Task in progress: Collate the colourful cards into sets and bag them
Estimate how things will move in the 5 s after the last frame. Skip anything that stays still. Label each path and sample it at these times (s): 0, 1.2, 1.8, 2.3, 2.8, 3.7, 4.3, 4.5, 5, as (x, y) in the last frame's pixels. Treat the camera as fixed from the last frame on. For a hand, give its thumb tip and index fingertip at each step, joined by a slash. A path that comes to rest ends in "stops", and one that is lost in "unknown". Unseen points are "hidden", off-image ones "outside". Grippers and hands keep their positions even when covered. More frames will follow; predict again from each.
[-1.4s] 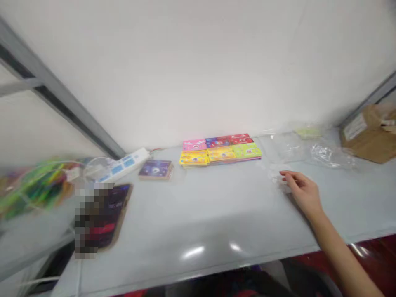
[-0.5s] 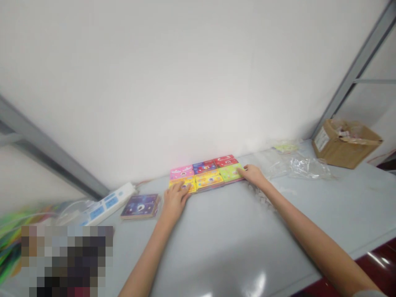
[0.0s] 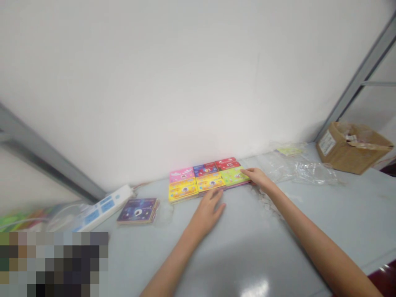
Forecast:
stack of colourful cards: (235, 177) (217, 208) (196, 244) (196, 244) (194, 233) (208, 243) (249, 224) (252, 220) (235, 219)
clear plastic bag: (271, 165) (271, 165) (271, 165) (271, 165) (265, 155) (178, 225) (198, 234) (195, 235) (198, 252)
left hand: (222, 204)/(223, 191) (205, 207)/(213, 201) (200, 246)/(197, 230) (198, 247)/(189, 225) (195, 240)/(184, 226) (196, 244)/(184, 229) (214, 267)/(204, 215) (201, 260)/(197, 216) (193, 272)/(192, 228)
right hand: (242, 170)/(242, 174) (236, 195)/(230, 197) (219, 241)/(212, 228) (260, 176)/(265, 165) (273, 151)/(273, 144) (216, 208)/(209, 201) (249, 207)/(242, 206) (251, 204)/(247, 205) (241, 204)/(238, 199)

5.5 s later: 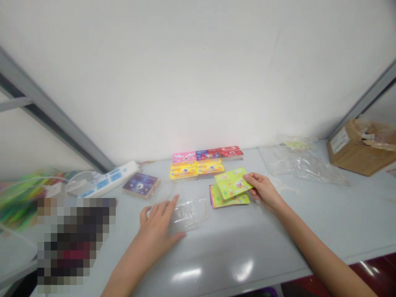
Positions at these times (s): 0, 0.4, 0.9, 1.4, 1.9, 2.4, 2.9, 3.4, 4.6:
clear plastic bag: (187, 214) (196, 203) (197, 210) (209, 208) (204, 208) (202, 208) (202, 210) (204, 213) (200, 206)
green card: (233, 183) (227, 185) (222, 195) (204, 209) (201, 209) (199, 209) (200, 211) (196, 216) hidden
green card: hidden hidden hidden (226, 189) (226, 189) (245, 174) (235, 200) (224, 207) (197, 207)
green card: hidden hidden hidden hidden hidden (219, 189) (219, 189) (219, 189) (229, 191)
left hand: (179, 229)/(179, 197) (198, 215)/(192, 186) (192, 225)/(189, 195) (201, 225)/(196, 193) (199, 225)/(194, 192) (198, 224)/(193, 192) (199, 226)/(195, 193) (202, 229)/(200, 196) (197, 223)/(189, 191)
right hand: (244, 177)/(246, 183) (237, 177)/(245, 185) (230, 185)/(236, 190) (222, 198)/(219, 207) (239, 189)/(241, 177) (256, 174)/(252, 180) (243, 193)/(240, 199) (234, 198)/(240, 207) (242, 188)/(244, 178)

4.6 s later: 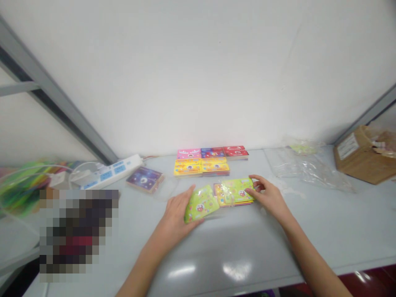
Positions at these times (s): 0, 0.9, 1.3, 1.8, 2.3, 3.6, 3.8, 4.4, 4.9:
clear plastic bag: (205, 203) (209, 206) (210, 206) (216, 209) (210, 209) (210, 209) (211, 210) (214, 208) (210, 212)
green card: (237, 190) (233, 194) (229, 196) (216, 209) (207, 210) (208, 210) (209, 211) (202, 220) hidden
yellow card: hidden hidden hidden (230, 191) (230, 191) (242, 194) (234, 194) (219, 201) (206, 214)
left hand: (201, 220)/(195, 187) (204, 222)/(201, 191) (205, 222)/(203, 191) (210, 226)/(208, 194) (207, 225)/(204, 192) (205, 224)/(204, 192) (206, 225)/(205, 193) (207, 226)/(206, 194) (208, 228)/(206, 194)
right hand: (248, 188)/(249, 178) (245, 184)/(240, 185) (242, 186)/(245, 183) (234, 193)/(233, 196) (244, 188)/(242, 182) (253, 183)/(250, 175) (247, 185)/(243, 177) (235, 192)/(229, 185) (230, 201)/(224, 204)

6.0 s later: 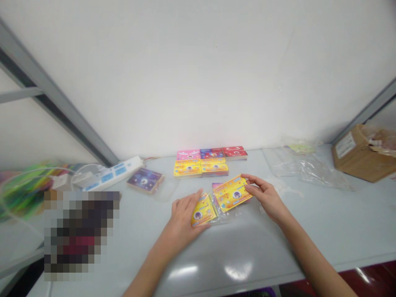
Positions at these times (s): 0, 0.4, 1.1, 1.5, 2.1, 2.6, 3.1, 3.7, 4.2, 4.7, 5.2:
yellow card: (232, 193) (210, 211) (203, 214) (201, 213) (198, 217) hidden hidden hidden hidden hidden hidden
pink card: (217, 189) (217, 189) (229, 193) (248, 177) (220, 200) (206, 212) (201, 208) (203, 209) (202, 209) (198, 214) hidden
pink card: hidden hidden hidden (229, 194) (229, 194) (229, 194) (229, 194) (240, 181) (233, 194) (218, 201) (210, 210)
right hand: (247, 186)/(242, 175) (227, 204)/(221, 203) (243, 192)/(244, 182) (264, 177)/(258, 177) (235, 193)/(229, 188) (236, 195)/(233, 186) (246, 194)/(244, 183) (255, 183)/(252, 183) (247, 187)/(243, 190) (236, 196)/(232, 190) (235, 193)/(232, 185)

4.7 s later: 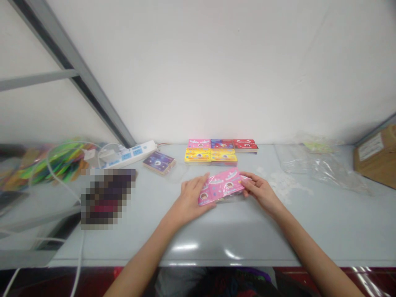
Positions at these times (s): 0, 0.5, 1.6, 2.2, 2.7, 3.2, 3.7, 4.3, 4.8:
pink card: (225, 185) (216, 191) (213, 191) (212, 192) hidden hidden hidden hidden hidden
pink card: (233, 182) (232, 180) (246, 181) (242, 183) (213, 195) (211, 196) (208, 193) (207, 190) (204, 194)
red and blue card: hidden hidden (227, 174) (227, 174) (227, 174) (227, 174) (239, 177) (245, 183) (228, 185)
right hand: (242, 182)/(238, 177) (242, 180)/(239, 173) (261, 179)/(254, 176) (254, 180)/(247, 177) (230, 193)/(221, 185) (247, 183)/(247, 173) (252, 179)/(250, 169) (256, 179)/(250, 174) (243, 180)/(237, 173)

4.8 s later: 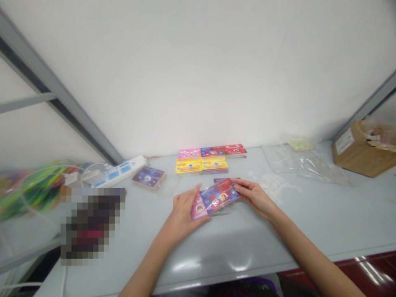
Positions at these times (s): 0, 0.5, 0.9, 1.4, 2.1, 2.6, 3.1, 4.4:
clear plastic bag: (208, 203) (212, 206) (210, 202) (199, 197) (205, 199) (212, 205) (213, 204) (215, 207)
red and blue card: (219, 196) (211, 206) (208, 202) (197, 198) (202, 200) hidden hidden hidden
dark blue card: (219, 181) (219, 181) (229, 186) (226, 183) (231, 186) (211, 207) (207, 207) (205, 207)
left hand: (209, 219)/(202, 186) (211, 222)/(206, 188) (210, 216)/(202, 185) (204, 207)/(189, 179) (206, 213)/(197, 183) (213, 219)/(207, 187) (211, 221)/(203, 187) (212, 225)/(208, 190)
right hand: (234, 188)/(229, 181) (232, 190)/(225, 184) (237, 192)/(241, 181) (240, 187)/(240, 184) (244, 181)/(241, 185) (222, 205)/(216, 197) (252, 184)/(250, 179) (236, 196)/(231, 193)

